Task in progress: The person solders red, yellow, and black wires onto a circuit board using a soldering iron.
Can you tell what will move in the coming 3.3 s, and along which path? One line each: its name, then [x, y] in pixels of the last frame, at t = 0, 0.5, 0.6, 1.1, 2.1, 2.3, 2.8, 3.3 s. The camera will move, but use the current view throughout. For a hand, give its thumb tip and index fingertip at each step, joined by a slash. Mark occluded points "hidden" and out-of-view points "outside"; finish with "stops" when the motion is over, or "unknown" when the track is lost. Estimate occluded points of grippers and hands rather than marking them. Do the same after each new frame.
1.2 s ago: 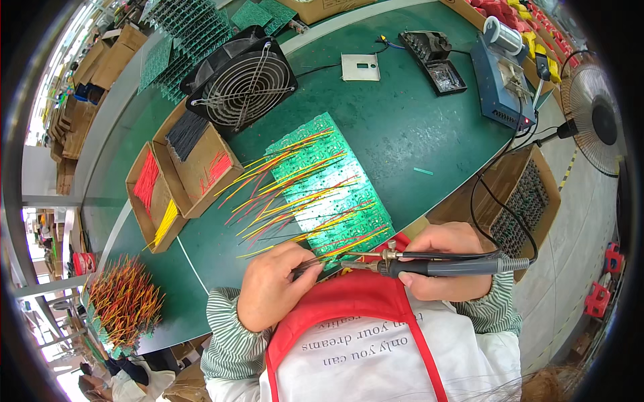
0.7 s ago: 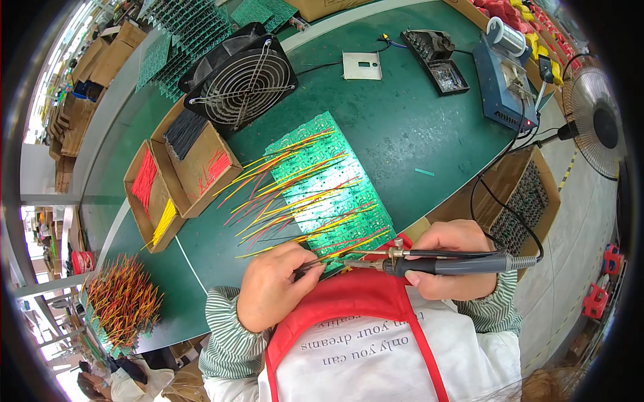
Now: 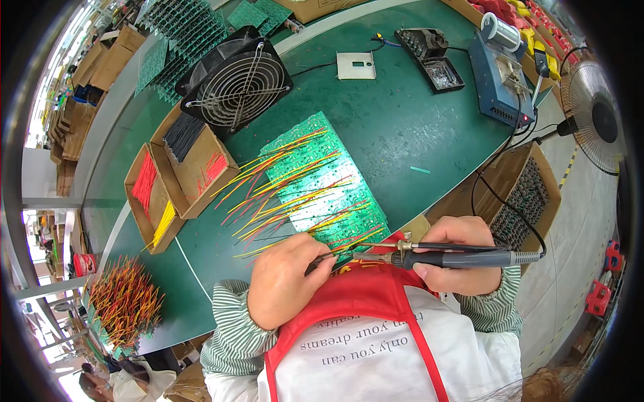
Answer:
grey soldering iron with solder feeder: [453, 259] [462, 257] [465, 258] [471, 252] [489, 247] [487, 245] [490, 242] [482, 216]
small bunch of thin black wires: [315, 263] [313, 263] [316, 261] [335, 253] hidden hidden hidden hidden
left hand: [330, 261]/[324, 255] [320, 259]/[314, 253] [291, 243]/[286, 240] [346, 253]/[341, 246] [358, 243]/[355, 239] [362, 243]/[358, 237] [363, 242]/[359, 238] [195, 200]/[194, 200]
right hand: [420, 270]/[425, 253] [430, 267]/[436, 250] [434, 267]/[440, 249] [440, 260]/[448, 243] [460, 253]/[470, 237] [458, 253]/[468, 237] [461, 251]/[471, 234] [453, 221]/[460, 206]

